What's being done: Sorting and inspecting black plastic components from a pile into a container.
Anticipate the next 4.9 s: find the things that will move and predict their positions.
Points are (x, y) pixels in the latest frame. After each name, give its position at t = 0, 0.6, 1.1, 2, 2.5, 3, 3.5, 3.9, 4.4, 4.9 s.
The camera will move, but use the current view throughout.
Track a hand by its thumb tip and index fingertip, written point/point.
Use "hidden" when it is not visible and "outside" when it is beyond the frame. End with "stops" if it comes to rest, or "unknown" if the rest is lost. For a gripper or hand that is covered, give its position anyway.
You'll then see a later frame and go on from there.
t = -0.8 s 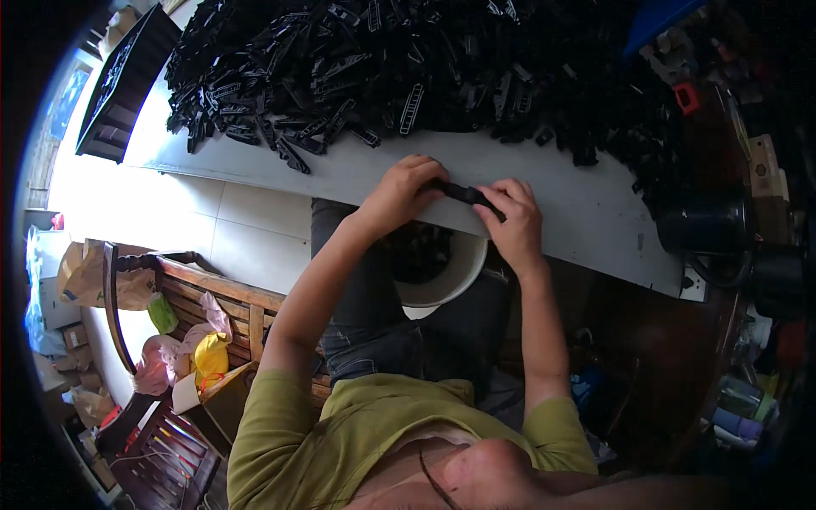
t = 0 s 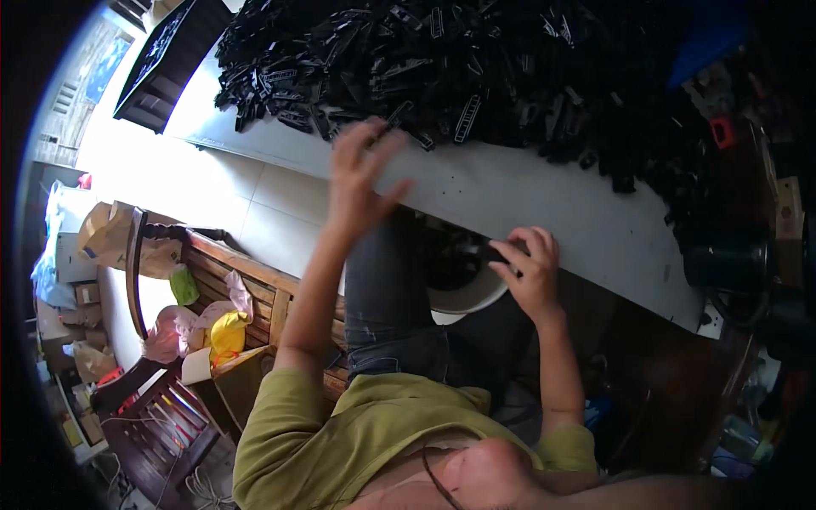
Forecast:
long black plastic piece: hidden (440, 168) (421, 181) (476, 218) hidden hidden hidden hidden hidden hidden
small black plastic clip: hidden (579, 160) (532, 213) (518, 227) hidden hidden hidden hidden hidden hidden
long black plastic piece: hidden hidden (440, 167) (440, 167) (447, 169) (491, 219) (543, 227) (517, 218) stops
handful of small black plastic clips: hidden hidden hidden hidden hidden (657, 206) (566, 182) (550, 187) stops
small black plastic clip: hidden hidden hidden hidden hidden hidden hidden hidden (583, 210) (555, 224)
left hand: (408, 183)/(407, 149) (447, 185)/(435, 145) (433, 193)/(432, 156) (464, 223)/(471, 209) (422, 186)/(435, 167) (465, 223)/(475, 207) (525, 230)/(533, 217) (501, 221)/(506, 205) (491, 224)/(504, 209) (496, 235)/(506, 212)
right hand: (492, 264)/(494, 241) (582, 167)/(583, 150) (533, 216)/(542, 204) (503, 232)/(506, 215) (642, 200)/(656, 190) (641, 207)/(663, 199) (553, 183)/(575, 168) (598, 199)/(606, 185) (586, 212)/(588, 198) (546, 222)/(549, 210)

